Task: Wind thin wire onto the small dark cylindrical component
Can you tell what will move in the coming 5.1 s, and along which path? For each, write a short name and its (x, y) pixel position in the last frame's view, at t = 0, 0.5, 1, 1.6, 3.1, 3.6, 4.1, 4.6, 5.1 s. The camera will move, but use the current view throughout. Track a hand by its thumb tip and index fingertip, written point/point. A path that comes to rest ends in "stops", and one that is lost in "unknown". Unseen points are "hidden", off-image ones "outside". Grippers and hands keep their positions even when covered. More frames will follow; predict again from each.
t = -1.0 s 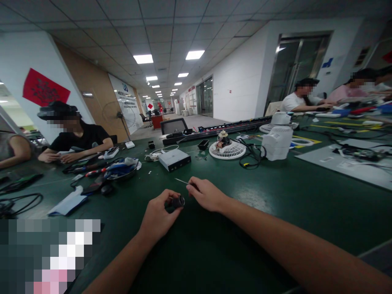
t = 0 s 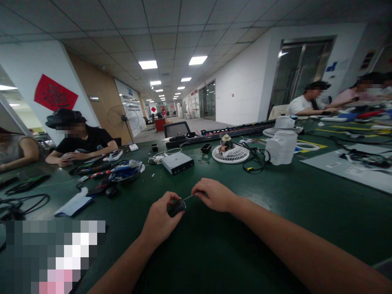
small dark cylindrical component: (176, 207) (178, 209) (177, 211) (174, 202) (192, 209) (190, 221) (186, 218) (180, 215) (173, 208)
thin screwdriver with dark handle: (193, 195) (196, 201) (196, 200) (197, 186) (203, 193) (205, 203) (198, 198) (196, 201) (194, 201)
small round end cap: (183, 205) (185, 207) (187, 207) (188, 196) (196, 208) (194, 212) (192, 217) (187, 214) (179, 207)
left hand: (183, 210)/(181, 201) (183, 213)/(182, 202) (183, 213)/(182, 203) (178, 202)/(177, 195) (193, 214)/(197, 200) (187, 225)/(194, 212) (188, 222)/(189, 212) (183, 219)/(184, 209) (177, 213)/(179, 206)
right hand: (198, 196)/(193, 197) (199, 200)/(194, 202) (196, 202)/(197, 203) (196, 187)/(193, 186) (193, 205)/(197, 202) (191, 219)/(205, 217) (190, 214)/(190, 212) (192, 206)/(192, 206) (198, 204)/(194, 206)

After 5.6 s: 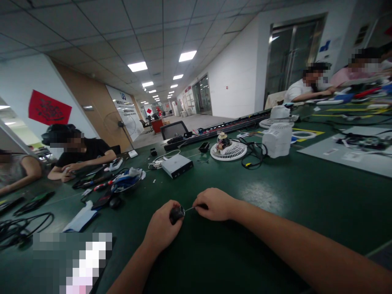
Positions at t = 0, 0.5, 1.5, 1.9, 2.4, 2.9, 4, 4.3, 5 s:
thin screwdriver with dark handle: (195, 207) (196, 205) (190, 204) (192, 206) (191, 200) (195, 201) (197, 203) (196, 203) (196, 193)
small round end cap: (183, 212) (192, 213) (186, 212) (187, 212) (187, 212) (183, 210) (184, 211) (185, 212) (194, 217)
left hand: (180, 217)/(181, 210) (180, 216)/(181, 210) (186, 219)/(188, 207) (188, 221)/(190, 210) (186, 219)/(186, 209) (182, 215)/(180, 207) (182, 216)/(182, 206) (183, 217)/(184, 207) (180, 213)/(179, 203)
right hand: (198, 209)/(194, 211) (199, 209)/(199, 211) (189, 210)/(187, 208) (188, 212)/(190, 209) (189, 211)/(191, 205) (198, 203)/(194, 202) (198, 205)/(194, 206) (197, 204)/(194, 205) (196, 195)/(201, 197)

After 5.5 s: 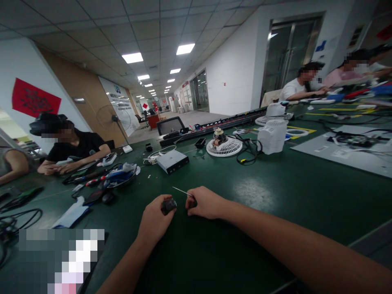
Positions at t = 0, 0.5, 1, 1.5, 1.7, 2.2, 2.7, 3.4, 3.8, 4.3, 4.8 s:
small dark cylindrical component: (168, 206) (175, 210) (175, 213) (170, 205) (167, 206) (171, 209) (172, 210) (169, 207) (170, 208) (174, 209) (174, 210)
thin screwdriver with dark handle: (187, 194) (190, 186) (190, 185) (189, 189) (192, 195) (190, 195) (191, 202) (191, 189) (193, 195) (186, 193) (186, 200)
small round end cap: (189, 212) (183, 206) (183, 211) (176, 203) (174, 203) (178, 206) (180, 207) hidden hidden hidden (182, 205)
left hand: (173, 208)/(172, 197) (182, 215)/(181, 203) (181, 217)/(182, 205) (175, 208)/(174, 201) (174, 209)/(172, 201) (178, 212)/(176, 203) (178, 213)/(177, 204) (175, 209)/(173, 202) (176, 210)/(175, 203) (180, 213)/(179, 204) (182, 214)/(182, 204)
right hand: (190, 216)/(193, 208) (186, 205)/(196, 196) (184, 213)/(193, 198) (189, 194)/(190, 191) (195, 196)/(191, 197) (193, 198)/(188, 199) (194, 203)/(189, 204) (190, 201)/(192, 195) (192, 203)/(194, 197) (186, 202)/(184, 195) (183, 207)/(181, 204)

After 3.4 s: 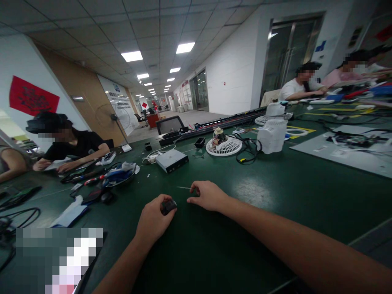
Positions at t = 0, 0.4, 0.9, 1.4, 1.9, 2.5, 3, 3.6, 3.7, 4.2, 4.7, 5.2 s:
thin screwdriver with dark handle: (190, 189) (193, 195) (185, 192) (185, 199) (183, 200) (187, 209) (193, 197) (192, 200) (193, 199) (194, 198) (183, 185) (193, 183)
left hand: (174, 208)/(172, 202) (176, 209)/(174, 202) (179, 213)/(179, 203) (181, 213)/(181, 203) (181, 214)/(181, 204) (181, 215)/(181, 205) (177, 211)/(176, 202) (176, 211)/(179, 204) (176, 212)/(180, 204) (174, 210)/(178, 202) (170, 206)/(170, 197) (176, 210)/(176, 200)
right hand: (189, 200)/(192, 194) (191, 202)/(193, 197) (185, 201)/(184, 195) (183, 206)/(180, 203) (182, 205)/(182, 203) (183, 209)/(191, 210) (195, 197)/(194, 197) (194, 199)/(193, 201) (194, 199)/(193, 201) (197, 197)/(197, 198) (185, 196)/(185, 192) (193, 205)/(197, 195)

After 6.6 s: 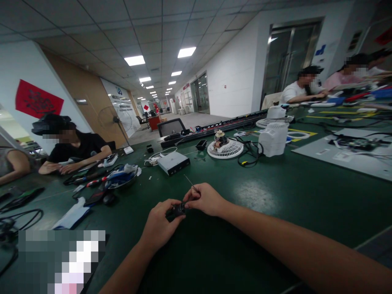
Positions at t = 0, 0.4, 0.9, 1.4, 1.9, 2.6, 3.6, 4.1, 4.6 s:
thin screwdriver with dark handle: (194, 188) (191, 190) (191, 192) (190, 194) (193, 192) (192, 204) (195, 188) (188, 197) (187, 201)
left hand: (181, 216)/(182, 205) (184, 219)/(185, 208) (185, 222)/(187, 210) (185, 223)/(186, 211) (181, 213)/(180, 203) (181, 216)/(181, 206) (176, 210)/(176, 202) (177, 211)/(176, 201) (185, 218)/(180, 202)
right hand: (187, 207)/(198, 199) (189, 210)/(198, 201) (188, 214)/(195, 203) (186, 215)/(194, 204) (194, 202)/(194, 202) (196, 204)/(188, 203) (197, 191)/(195, 194) (188, 205)/(186, 203) (185, 211)/(184, 208)

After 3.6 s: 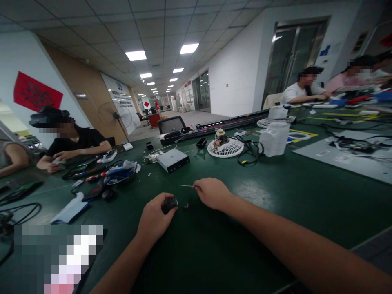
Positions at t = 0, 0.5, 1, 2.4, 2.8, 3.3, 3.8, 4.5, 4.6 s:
small dark cylindrical component: (170, 204) (169, 205) (174, 209) (174, 210) (176, 213) (174, 212) (168, 203) stops
thin screwdriver with dark handle: (194, 186) (187, 194) (185, 198) (187, 203) (188, 198) (186, 199) (190, 188) (189, 196) (191, 193)
small round end cap: (186, 206) (186, 202) (183, 206) (182, 203) (184, 210) (182, 211) (175, 201) (176, 203) (183, 210)
left hand: (175, 207)/(174, 199) (176, 208)/(175, 198) (183, 216)/(179, 199) (183, 212)/(177, 207) (183, 217)/(179, 213) (182, 218)/(178, 214) (175, 205)/(170, 202) (175, 207)/(174, 199) (173, 206)/(173, 197)
right hand: (196, 189)/(194, 192) (187, 203)/(184, 200) (184, 209)/(182, 205) (186, 206)/(184, 204) (185, 213)/(186, 205) (186, 210)/(188, 207) (193, 191)/(188, 191) (192, 198)/(189, 198) (191, 195)/(192, 197)

